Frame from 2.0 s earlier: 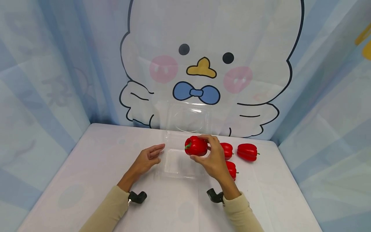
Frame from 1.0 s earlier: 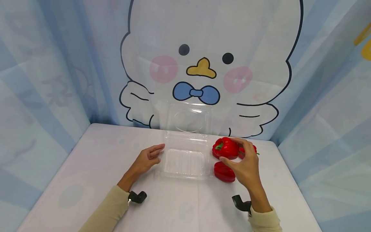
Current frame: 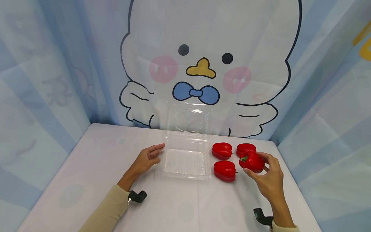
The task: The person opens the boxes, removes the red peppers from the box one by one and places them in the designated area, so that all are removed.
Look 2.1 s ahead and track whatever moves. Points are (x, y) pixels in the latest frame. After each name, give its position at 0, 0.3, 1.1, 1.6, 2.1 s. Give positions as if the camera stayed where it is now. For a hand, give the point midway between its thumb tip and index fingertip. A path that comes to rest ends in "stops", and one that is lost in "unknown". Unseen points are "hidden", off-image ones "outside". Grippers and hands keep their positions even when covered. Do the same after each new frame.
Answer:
red bell pepper: (252, 162) (252, 166) (248, 169) stops
right hand: (252, 160) (252, 163) (247, 167) (248, 166) (249, 164)

